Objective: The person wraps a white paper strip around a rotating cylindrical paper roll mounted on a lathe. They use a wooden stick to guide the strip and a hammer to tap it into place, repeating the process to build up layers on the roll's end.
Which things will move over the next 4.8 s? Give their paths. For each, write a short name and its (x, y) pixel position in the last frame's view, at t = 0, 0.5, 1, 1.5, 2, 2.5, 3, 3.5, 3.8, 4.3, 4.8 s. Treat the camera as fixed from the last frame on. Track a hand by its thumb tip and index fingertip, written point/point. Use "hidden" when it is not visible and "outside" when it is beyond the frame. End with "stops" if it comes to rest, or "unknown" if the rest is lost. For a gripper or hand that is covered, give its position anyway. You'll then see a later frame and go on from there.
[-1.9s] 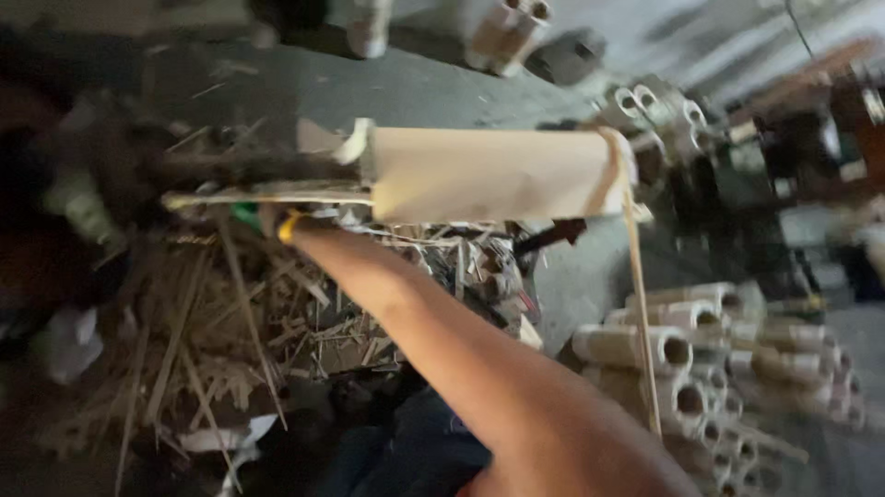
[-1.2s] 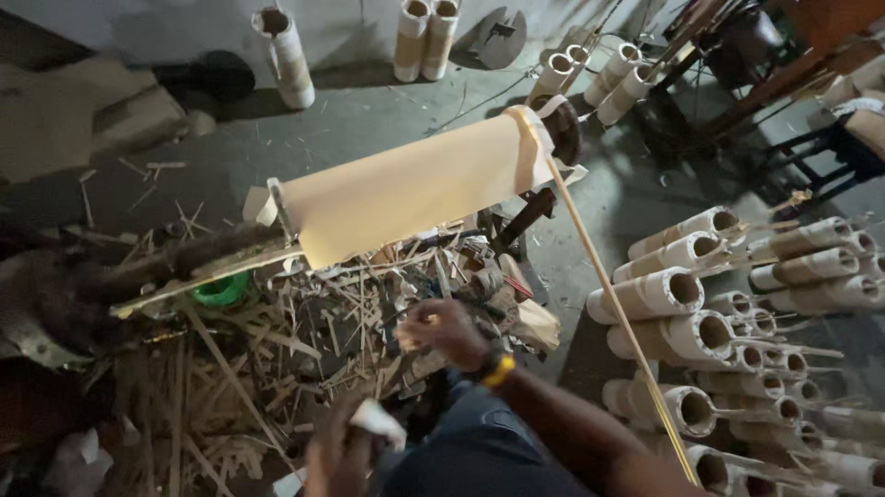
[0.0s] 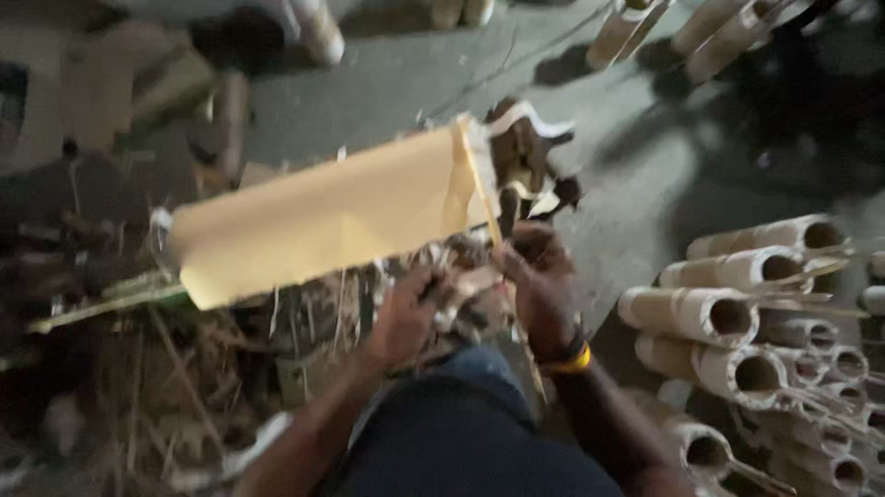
white paper strip: (445, 312) (426, 266) (455, 197) (465, 212) (445, 224) (424, 226) (406, 213) (531, 133) (645, 179) (528, 196) (514, 196)
left hand: (449, 283)/(455, 287) (439, 217)/(439, 219) (465, 196)/(459, 190) (465, 198)/(464, 190) (458, 193)/(449, 193) (447, 183)/(427, 189) (430, 181)/(413, 192) (619, 74)/(603, 81) (784, 238)/(776, 233) (470, 181)/(467, 176) (471, 191)/(465, 181)
right hand: (501, 249)/(511, 228) (527, 207)/(512, 211) (489, 214)/(480, 202) (495, 207)/(484, 204) (502, 185)/(493, 193) (478, 200)/(483, 183) (489, 173)/(492, 174) (481, 191)/(485, 185) (494, 174)/(487, 181) (495, 178)/(480, 185) (473, 200)/(458, 208)

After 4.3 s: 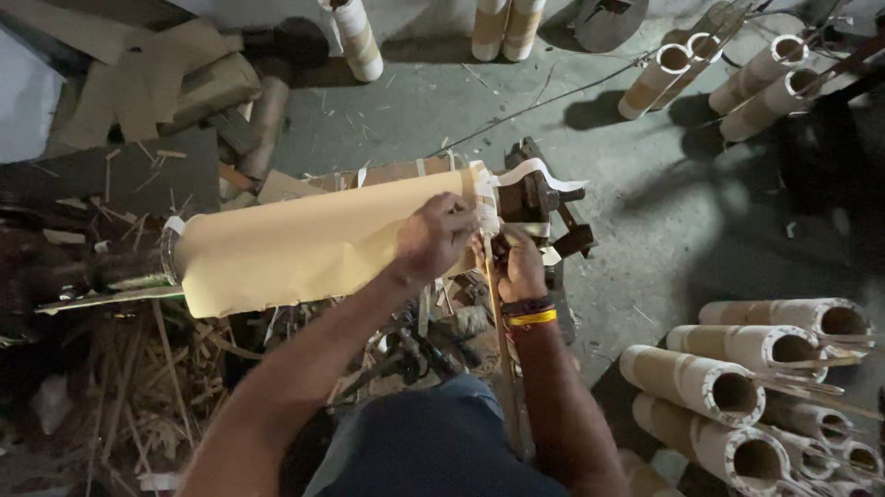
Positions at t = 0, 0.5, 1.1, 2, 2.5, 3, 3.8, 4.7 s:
white paper strip: (532, 248) (519, 245) (416, 240) (407, 261) (394, 258) (423, 239) (551, 291) (377, 240)
left hand: (475, 227)/(473, 222) (476, 236)/(472, 225) (416, 238)/(393, 245) (376, 280)/(376, 282) (365, 265)/(362, 288) (424, 218)/(405, 249) (469, 227)/(469, 211) (390, 235)/(376, 244)
right hand: (503, 225)/(487, 229) (479, 243)/(463, 248) (519, 246)/(527, 240) (524, 217)/(513, 241) (513, 215)/(500, 234) (483, 232)/(491, 233) (488, 240)/(476, 245) (488, 259)/(490, 253)

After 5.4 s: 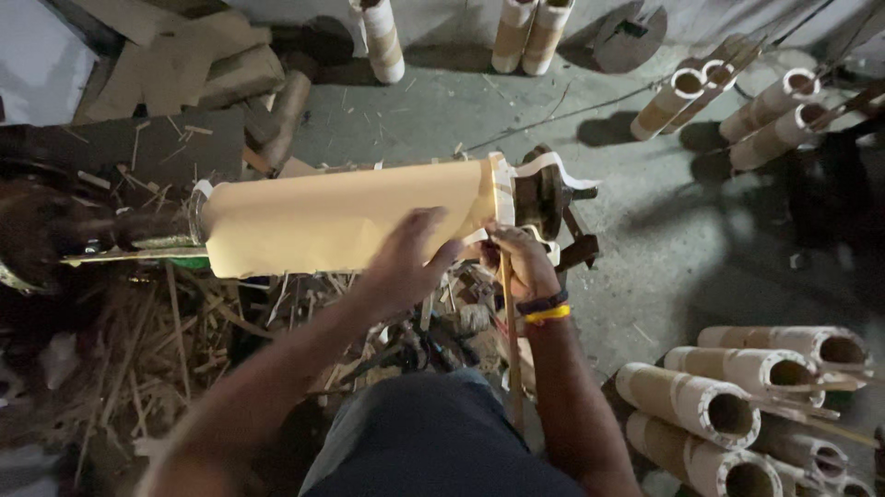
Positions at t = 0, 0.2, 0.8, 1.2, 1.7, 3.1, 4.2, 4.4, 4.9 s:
white paper strip: (470, 240) (466, 254) (400, 302) (454, 256) (453, 263) (403, 257) (418, 249) (451, 256) (566, 309)
left hand: (457, 248)/(443, 216) (477, 231)/(476, 232) (363, 345)/(395, 324) (448, 270)/(441, 243) (453, 277)/(453, 270) (396, 246)/(408, 253) (390, 254)/(367, 265) (447, 270)/(425, 286) (517, 271)/(512, 266)
right hand: (496, 228)/(489, 231) (489, 232)/(487, 233) (484, 241)/(481, 238) (494, 240)/(484, 243) (493, 239)/(491, 241) (489, 232)/(486, 236) (481, 248)/(498, 234) (490, 245)/(506, 231) (503, 236)/(492, 247)

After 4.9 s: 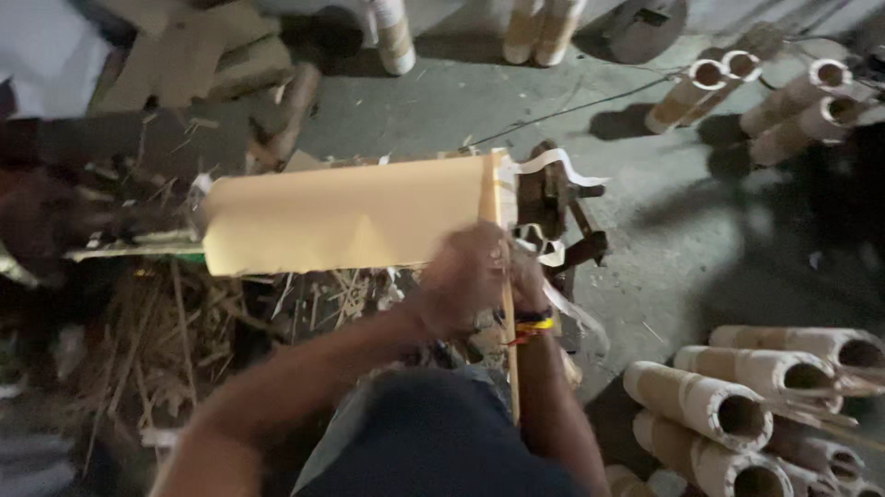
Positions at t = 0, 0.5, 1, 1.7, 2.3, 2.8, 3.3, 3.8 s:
white paper strip: (570, 309) (485, 262) (449, 276) (415, 284) (386, 282) (364, 294) (482, 286) (573, 301)
left hand: (518, 271)/(513, 266) (496, 241)/(496, 234) (467, 248)/(457, 251) (405, 300)/(388, 316) (348, 297)/(347, 308) (325, 311)/(323, 317) (490, 329)/(462, 355) (541, 282)/(536, 262)
right hand: (506, 233)/(495, 245) (487, 257)/(484, 274) (514, 260)/(505, 260) (497, 243)/(493, 246) (491, 245)/(492, 246) (492, 246)/(494, 247) (492, 249)/(508, 236) (503, 245)/(499, 263)

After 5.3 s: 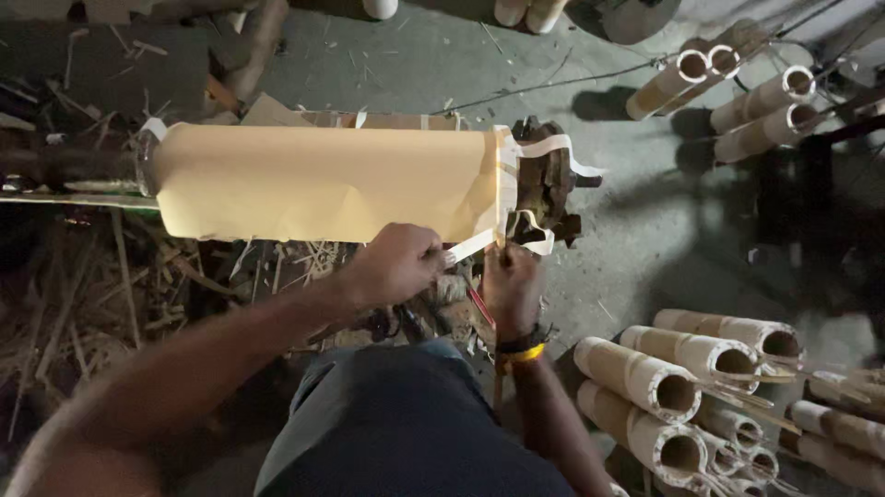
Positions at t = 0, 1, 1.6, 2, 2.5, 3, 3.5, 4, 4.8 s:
white paper strip: (467, 248) (525, 303) (467, 257) (558, 299) (490, 263) (452, 265) (522, 294) (466, 280) (462, 304)
left hand: (447, 257)/(438, 266) (503, 245)/(498, 226) (442, 268)/(441, 274) (576, 391)/(568, 380) (494, 252)/(499, 249) (430, 269)/(421, 279) (510, 306)/(514, 289) (447, 283)/(444, 290) (498, 279)/(493, 279)
right hand: (489, 243)/(488, 250) (500, 249)/(485, 261) (486, 262)/(502, 251) (510, 246)/(495, 253) (491, 261)/(493, 278) (496, 268)/(497, 267) (505, 267)/(493, 287) (509, 288)/(497, 286) (494, 284)/(487, 307)

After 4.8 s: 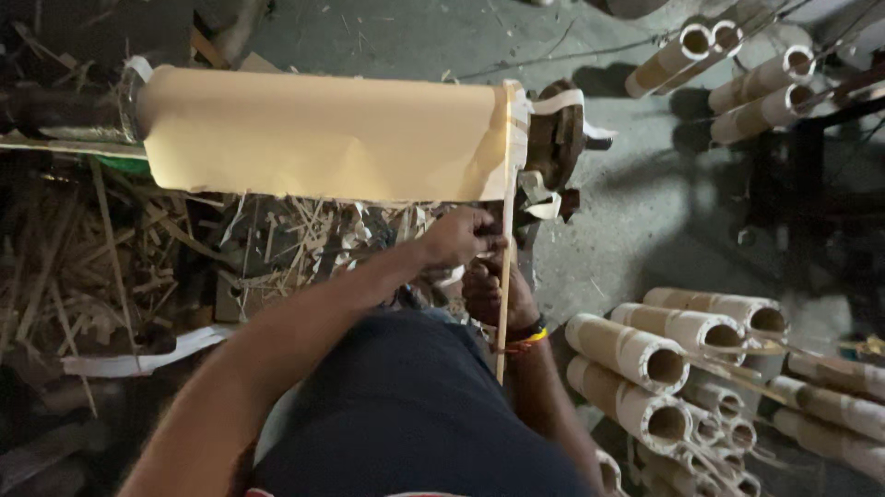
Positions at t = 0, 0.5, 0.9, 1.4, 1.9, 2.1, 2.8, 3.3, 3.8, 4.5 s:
white paper strip: (463, 271) (473, 256) (508, 260) (506, 278) (505, 296) (484, 269) (467, 280) (507, 278) (495, 272) (484, 290)
left hand: (500, 245)/(495, 246) (458, 264)/(456, 265) (557, 348)/(539, 340) (494, 259)/(497, 251) (507, 307)/(486, 311) (497, 289)/(485, 268) (476, 270)/(460, 273) (542, 314)/(524, 308) (491, 288)/(494, 277) (479, 300)/(473, 303)
right hand: (496, 251)/(489, 274) (488, 287)/(495, 308) (491, 306)/(488, 318) (488, 267)/(489, 297) (489, 272)/(480, 275) (489, 268)/(478, 277) (481, 306)/(487, 317) (491, 311)/(496, 308) (490, 288)/(498, 295) (491, 314)/(513, 294)

